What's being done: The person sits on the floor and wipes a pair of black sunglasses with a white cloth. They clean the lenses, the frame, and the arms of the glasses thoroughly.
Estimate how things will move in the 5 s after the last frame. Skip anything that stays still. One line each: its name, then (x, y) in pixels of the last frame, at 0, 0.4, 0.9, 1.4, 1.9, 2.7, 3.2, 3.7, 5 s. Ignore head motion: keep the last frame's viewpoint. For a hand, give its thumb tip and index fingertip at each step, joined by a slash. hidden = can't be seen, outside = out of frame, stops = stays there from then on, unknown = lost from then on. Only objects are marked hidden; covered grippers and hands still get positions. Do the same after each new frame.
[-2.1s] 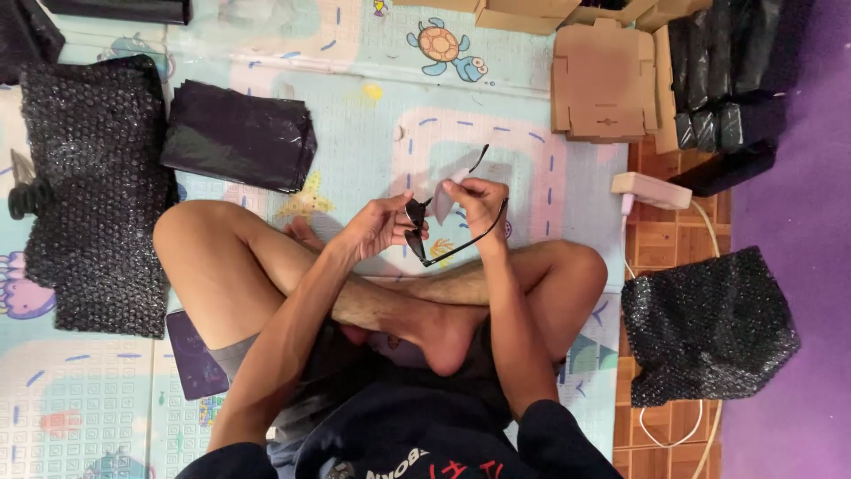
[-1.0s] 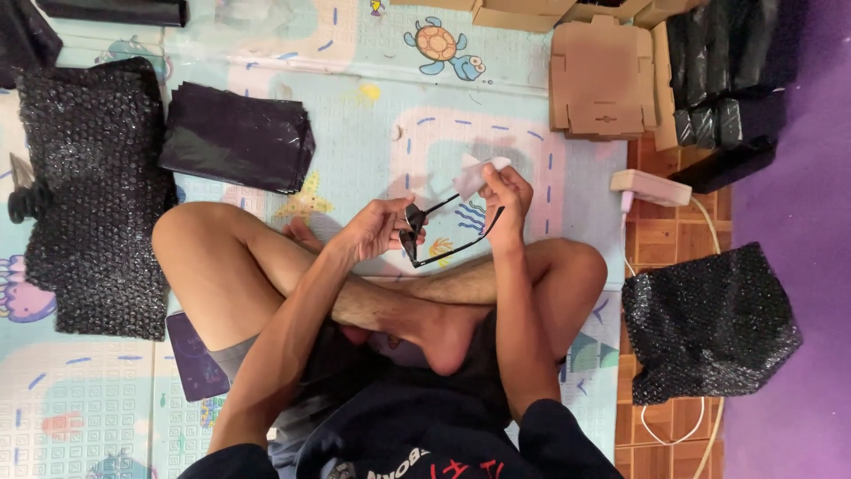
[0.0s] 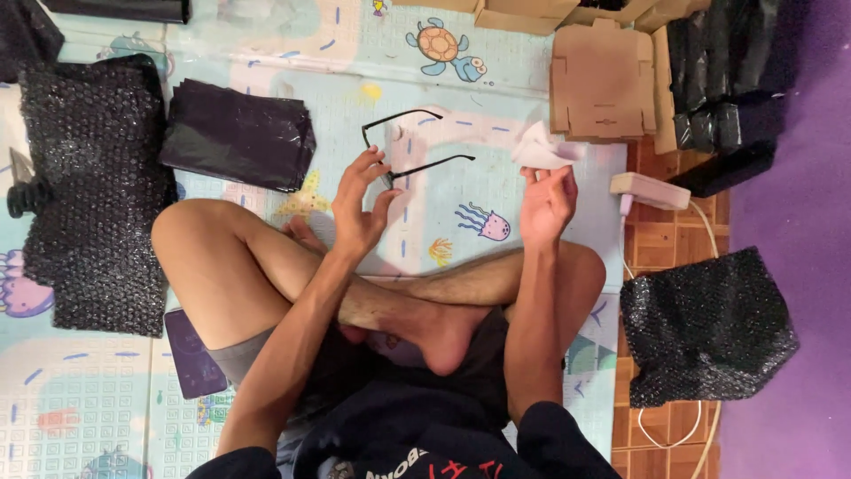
white cleaning cloth: (539, 149) (457, 182) (447, 176) (445, 179) (440, 192) (451, 193) (483, 165) (490, 159) (421, 199)
left hand: (402, 187)/(388, 167) (405, 189)/(410, 180) (414, 194)/(416, 180) (417, 198)/(420, 183) (417, 198)/(420, 186) (415, 196)/(418, 181) (408, 191)/(407, 174) (407, 192)/(407, 178) (418, 197)/(419, 185)
right hand: (566, 167)/(551, 168) (471, 187)/(450, 178) (466, 182)/(454, 157) (458, 185)/(445, 165) (438, 199)/(435, 178) (439, 217)/(439, 170) (492, 163)/(493, 162) (505, 184)/(506, 171) (422, 199)/(423, 191)

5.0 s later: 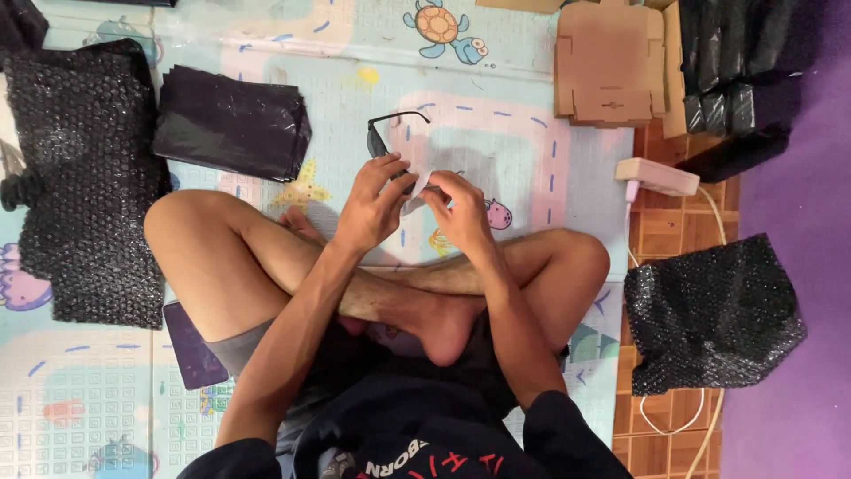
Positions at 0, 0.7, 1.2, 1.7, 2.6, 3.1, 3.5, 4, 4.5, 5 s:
black sunglasses: (384, 152) (401, 153) (396, 153) (385, 150) (386, 156) (382, 158) (385, 158) (389, 159) (388, 159) (360, 148)
white cleaning cloth: (418, 190) (440, 198) (470, 203) (482, 199) (425, 179) (418, 185) (424, 187) (439, 183) (473, 178) (496, 170)
left hand: (414, 189)/(415, 175) (403, 192)/(424, 189) (412, 194)/(410, 179) (404, 182)/(395, 168) (414, 194)/(414, 176) (414, 193)/(412, 173) (417, 195)/(415, 176) (416, 195)/(413, 173) (411, 191)/(403, 172) (385, 177)/(366, 156)
right hand: (419, 190)/(419, 182) (439, 200)/(446, 198) (475, 196)/(480, 199) (486, 182)/(490, 187) (434, 183)/(425, 175) (422, 188)/(420, 180) (431, 184)/(428, 186) (446, 179)/(443, 183) (481, 174)/(478, 181) (505, 171)/(505, 171)

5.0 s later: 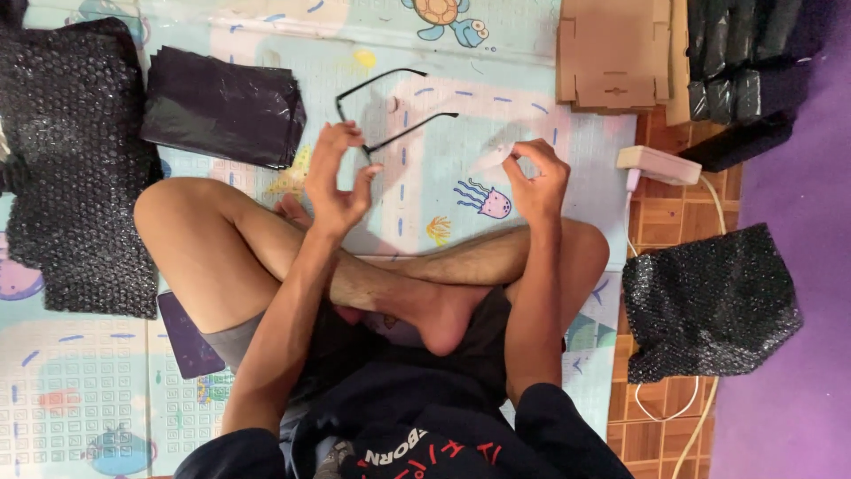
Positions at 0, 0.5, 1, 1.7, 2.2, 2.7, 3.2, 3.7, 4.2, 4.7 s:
black sunglasses: (356, 130) (372, 139) (393, 151) (392, 142) (390, 143) (404, 197) (394, 279) (390, 286) (403, 151) (390, 115)
white cleaning cloth: (497, 154) (505, 147) (455, 165) (473, 189) (522, 146) (437, 229) (470, 326) (523, 313) (444, 183) (443, 160)
left hand: (383, 161)/(362, 139) (394, 171)/(378, 147) (421, 189)/(416, 166) (401, 170)/(378, 147) (404, 177)/(386, 150) (425, 224)/(426, 210) (416, 319)/(444, 304) (445, 333)/(462, 312) (407, 196)/(422, 157) (398, 157)/(413, 124)
right hand: (506, 155)/(506, 154) (514, 146)/(505, 140) (465, 160)/(448, 156) (479, 181)/(478, 174) (534, 154)/(531, 150) (433, 222)/(429, 215) (446, 309)/(477, 311) (471, 318)/(496, 311) (437, 173)/(446, 178) (435, 148)/(433, 153)

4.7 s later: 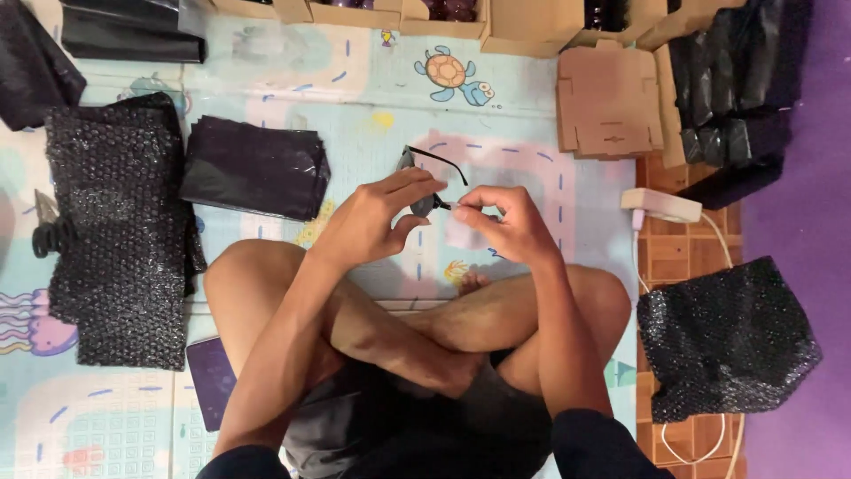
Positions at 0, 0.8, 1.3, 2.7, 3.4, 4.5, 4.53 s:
black sunglasses: (418, 182) (417, 158) (407, 157) (430, 184) (392, 153) (428, 179) (427, 179)
white cleaning cloth: (465, 220) (511, 213) (506, 213) (473, 214) (522, 191) (503, 153) (494, 156)
left hand: (424, 219)/(438, 191) (425, 187)/(423, 152) (415, 179)/(412, 146) (440, 207)/(441, 174) (398, 158)/(381, 133) (440, 198)/(433, 165) (441, 199)/(436, 166)
right hand: (458, 209)/(455, 214) (514, 190)/(510, 199) (508, 193)/(504, 199) (468, 192)/(467, 200) (534, 160)/(525, 170) (526, 161)/(502, 154) (514, 168)/(490, 156)

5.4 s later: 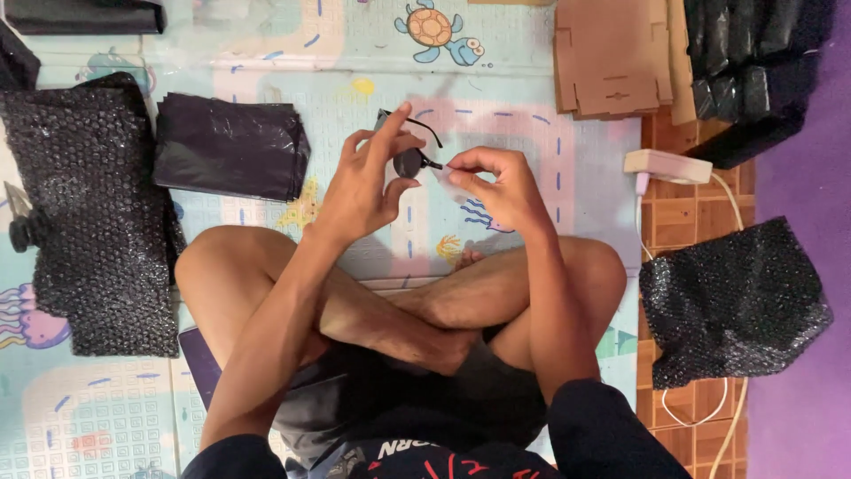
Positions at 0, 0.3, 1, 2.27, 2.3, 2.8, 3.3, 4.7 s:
black sunglasses: (403, 149) (410, 158) (393, 146) (378, 133) (377, 133) (371, 133) (384, 127) (438, 146)
white cleaning cloth: (460, 184) (455, 186) (492, 188) (451, 196) (451, 196) (449, 198) (462, 176) (431, 199)
left hand: (421, 177)/(404, 107) (427, 186)/(407, 110) (406, 170)/(355, 88) (386, 164)/(304, 83) (386, 164)/(304, 84) (387, 158)/(309, 88) (411, 175)/(434, 163) (408, 164)/(406, 159)
right hand: (450, 176)/(449, 166) (445, 177)/(446, 168) (480, 174)/(482, 178) (451, 175)/(489, 190) (450, 176)/(489, 191) (435, 188)/(425, 186) (471, 145)/(445, 152) (425, 186)/(414, 182)

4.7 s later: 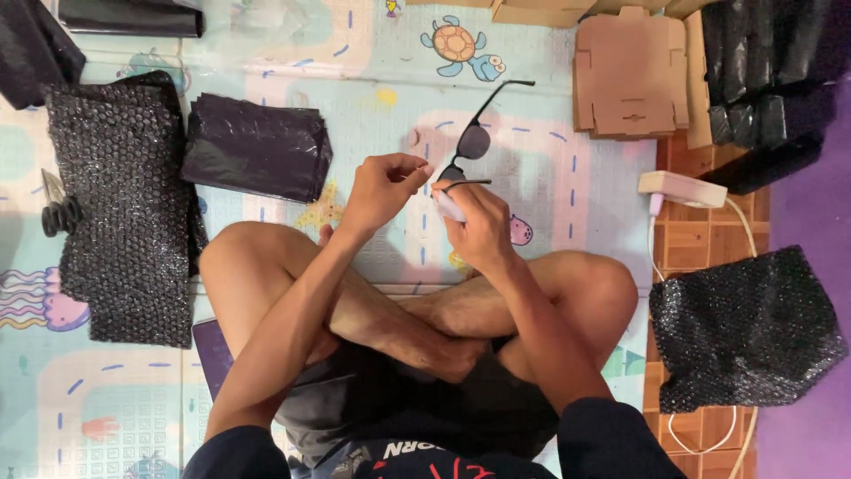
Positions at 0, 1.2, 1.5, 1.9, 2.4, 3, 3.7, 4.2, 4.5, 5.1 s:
black sunglasses: (459, 156) (418, 146) (421, 156) (433, 165) (441, 176) (438, 178) (435, 167) (435, 169) stops
white cleaning cloth: (449, 206) (444, 209) (498, 166) (486, 162) (477, 165) (462, 157) (551, 142) (530, 160) (538, 163) (460, 147)
left hand: (428, 171)/(425, 167) (408, 149)/(409, 149) (411, 156)/(416, 158) (426, 166)/(431, 168) (435, 177)/(442, 175) (433, 178)/(439, 183) (427, 167)/(433, 173) (429, 174)/(431, 184) stops
right hand: (444, 194)/(433, 189) (443, 194)/(441, 197) (522, 154)/(511, 187) (501, 160)/(477, 145) (471, 176)/(465, 137) (470, 167)/(435, 157) (527, 151)/(532, 149) (535, 153)/(520, 185) (526, 153)/(523, 165) (463, 173)/(459, 141)

